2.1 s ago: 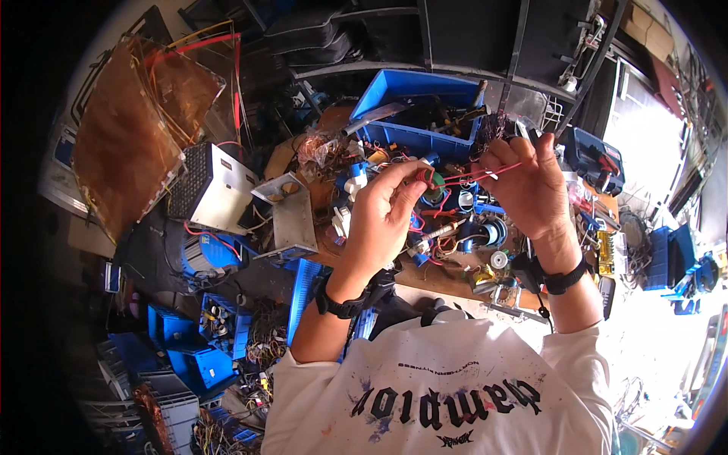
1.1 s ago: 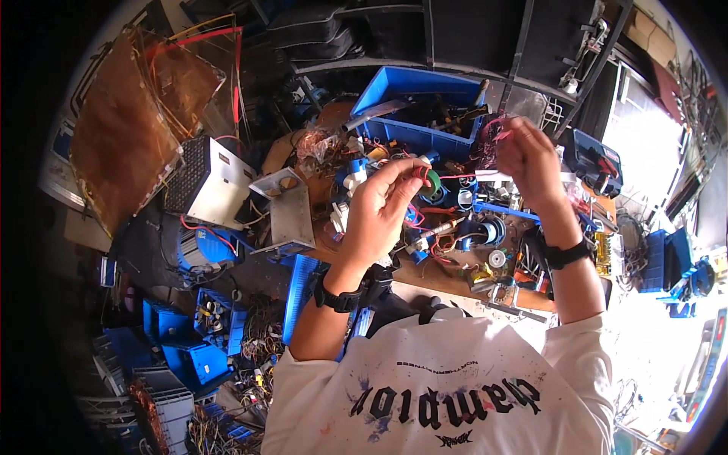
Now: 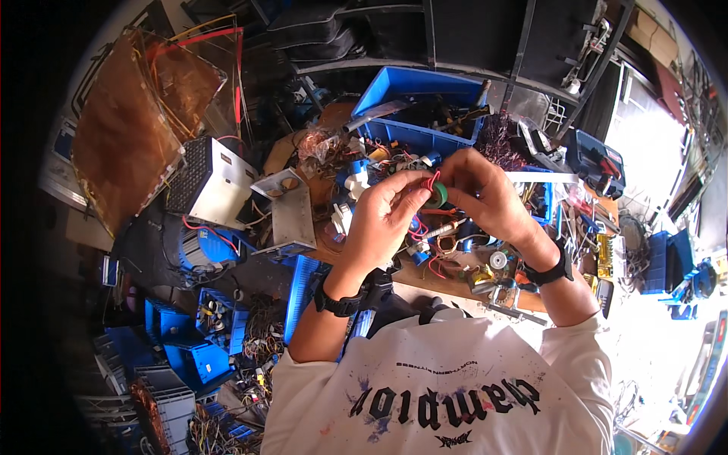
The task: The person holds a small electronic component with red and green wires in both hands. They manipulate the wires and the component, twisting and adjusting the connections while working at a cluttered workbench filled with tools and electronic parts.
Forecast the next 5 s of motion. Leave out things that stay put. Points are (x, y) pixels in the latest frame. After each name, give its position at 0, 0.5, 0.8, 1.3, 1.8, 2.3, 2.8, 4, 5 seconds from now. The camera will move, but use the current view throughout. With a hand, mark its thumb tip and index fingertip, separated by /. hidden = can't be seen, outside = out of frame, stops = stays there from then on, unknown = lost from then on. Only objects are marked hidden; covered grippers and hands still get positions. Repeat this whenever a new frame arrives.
green ring core wound with red wire: (437, 192) (434, 189) (438, 189) (446, 187) (428, 181) (417, 187) (383, 171) (370, 163) (356, 158)
left hand: (429, 192)/(433, 179) (426, 191)/(430, 180) (429, 191)/(431, 178) (441, 190)/(443, 177) (419, 180)/(422, 168) (403, 187)/(406, 177) (373, 170)/(380, 159) (358, 162)/(371, 156) (353, 158)/(367, 151)
right hand: (448, 193)/(445, 181) (455, 196)/(451, 187) (454, 194)/(456, 182) (471, 159)/(476, 146) (469, 180)/(462, 167) (463, 157)/(457, 169) (487, 116)/(481, 128) (378, 166)/(377, 154) (449, 134)/(448, 151)

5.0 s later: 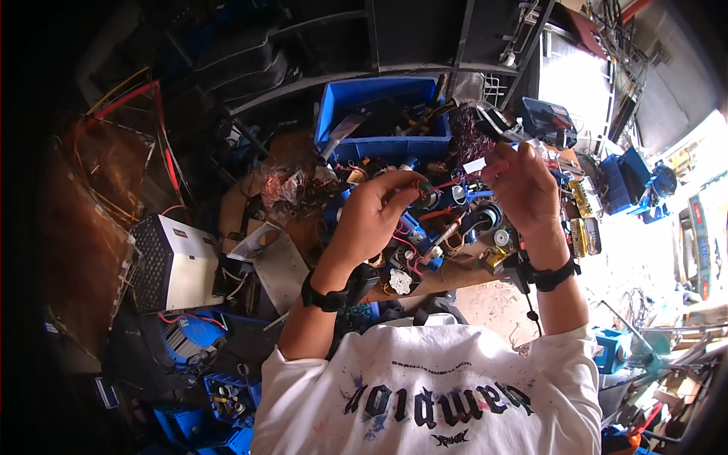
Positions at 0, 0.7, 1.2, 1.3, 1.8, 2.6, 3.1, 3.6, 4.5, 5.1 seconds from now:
green ring core wound with red wire: (424, 191) (417, 192) (417, 195) (417, 197) (413, 187) (412, 180) (404, 178) (419, 171) (392, 186) (376, 176)
left hand: (413, 191)/(420, 179) (407, 195)/(413, 184) (411, 195)/(413, 183) (409, 196)/(411, 184) (402, 192)/(405, 182) (402, 187)/(405, 173) (399, 185)/(400, 172) (408, 181)/(403, 167) (380, 191)/(387, 176) (371, 181)/(367, 172)
right hand: (532, 152)/(530, 167) (505, 149)/(494, 162) (467, 180)/(459, 186) (448, 198)/(443, 202) (453, 204)/(446, 206) (430, 202)/(426, 184) (449, 206)/(440, 203) (436, 174)/(430, 176) (413, 190)/(402, 183) (420, 199)/(421, 201)

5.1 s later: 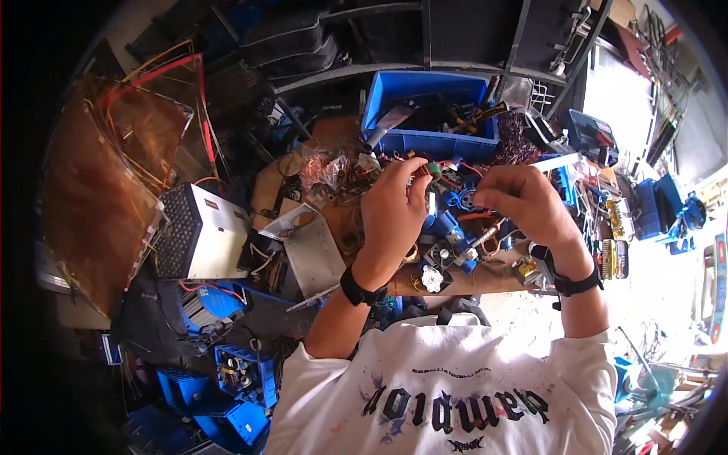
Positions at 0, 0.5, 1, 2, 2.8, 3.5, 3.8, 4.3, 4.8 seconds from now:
green ring core wound with red wire: (431, 171) (430, 182) (437, 185) (458, 187) (465, 192) (462, 194) (484, 192) (481, 194) (501, 212)
left hand: (425, 175)/(422, 165) (423, 187)/(430, 177) (427, 184)/(440, 173) (450, 194)/(449, 175) (453, 195)/(457, 175) (459, 202)/(458, 183) (465, 209)/(470, 196) (472, 222)/(470, 209) (499, 229)/(497, 217)
right hand: (476, 200)/(475, 202) (550, 124)/(545, 140) (485, 156)/(485, 147) (486, 186)/(471, 178) (478, 194)/(468, 186) (473, 198)/(473, 187) (496, 191)/(495, 179) (502, 189)/(489, 164) (512, 176)/(505, 159)

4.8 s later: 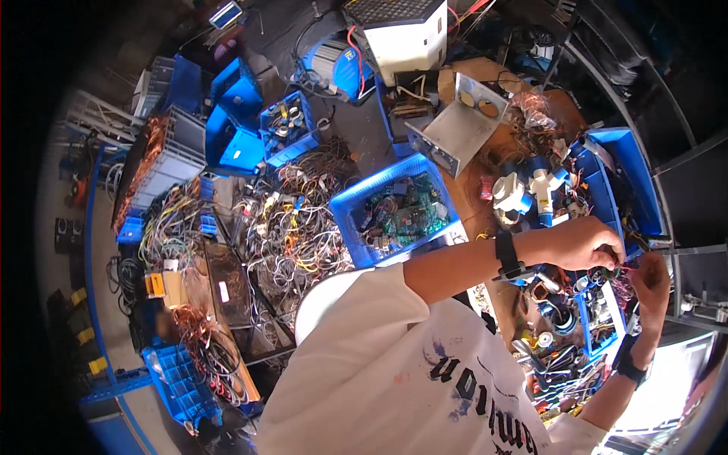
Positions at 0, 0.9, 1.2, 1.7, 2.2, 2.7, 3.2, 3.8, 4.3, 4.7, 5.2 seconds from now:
green ring core wound with red wire: (614, 268) (607, 279) (608, 272) (602, 269) (591, 275) (604, 253) (588, 239) (578, 239) (577, 244) (574, 241) (589, 245)
left hand: (612, 268)/(619, 262) (609, 281)/(612, 274) (607, 280)/(608, 270) (587, 272)/(605, 261) (595, 279)/(604, 270) (593, 255)/(595, 245) (587, 244)/(587, 236) (577, 246)/(575, 235) (580, 248)/(578, 239) (575, 249)/(572, 239) (588, 253)/(585, 248)
right hand: (637, 267)/(645, 256) (675, 273)/(668, 269) (673, 269)/(663, 271) (678, 289)/(680, 286) (635, 313)/(647, 295) (614, 265)/(613, 246) (600, 230)/(595, 217) (592, 225)/(582, 216) (591, 230)/(594, 218) (585, 240)/(588, 229) (590, 251)/(594, 240)

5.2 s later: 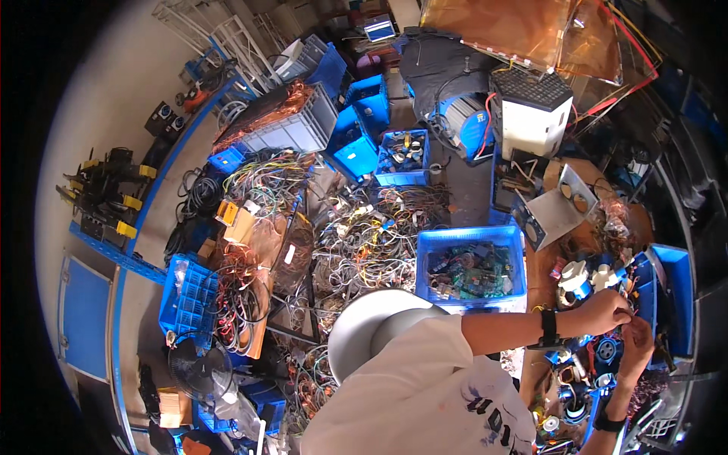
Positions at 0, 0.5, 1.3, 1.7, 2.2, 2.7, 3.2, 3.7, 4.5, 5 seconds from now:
green ring core wound with red wire: (628, 318) (634, 317) (641, 336) (637, 350) (636, 346) (640, 323) (640, 323) (644, 315) (643, 314) (661, 294)
left hand: (626, 320)/(625, 317) (632, 318)/(637, 310) (633, 333)/(646, 330) (637, 342)/(644, 347) (638, 336)/(645, 340) (640, 316)/(646, 321) (642, 313)/(648, 320) (646, 310)/(650, 315) (639, 311)/(642, 317) (652, 297)/(658, 298)
right hand: (627, 327)/(632, 319) (637, 325)/(640, 316) (634, 349)/(642, 346) (635, 361)/(633, 366) (644, 357)/(648, 364) (637, 354)/(642, 357) (633, 364)/(636, 365) (644, 370)/(644, 377) (660, 370)/(651, 392) (679, 357)/(668, 368)

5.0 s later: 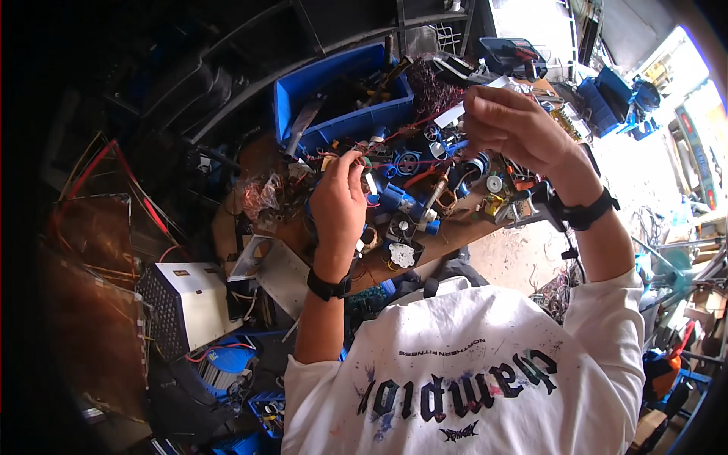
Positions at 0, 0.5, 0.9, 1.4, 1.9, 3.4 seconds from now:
green ring core wound with red wire: (364, 165) (372, 167) (384, 173) (381, 174) (382, 172) (403, 167)
left hand: (362, 166)/(361, 154) (369, 168)/(370, 159) (376, 174)/(380, 161) (369, 177)/(375, 157) (373, 172)/(373, 156) (391, 175)/(393, 160)
right hand: (467, 109)/(481, 126) (479, 99)/(477, 109) (497, 112)/(501, 107) (471, 121)/(473, 115) (425, 142)/(397, 114) (420, 144)/(412, 145)

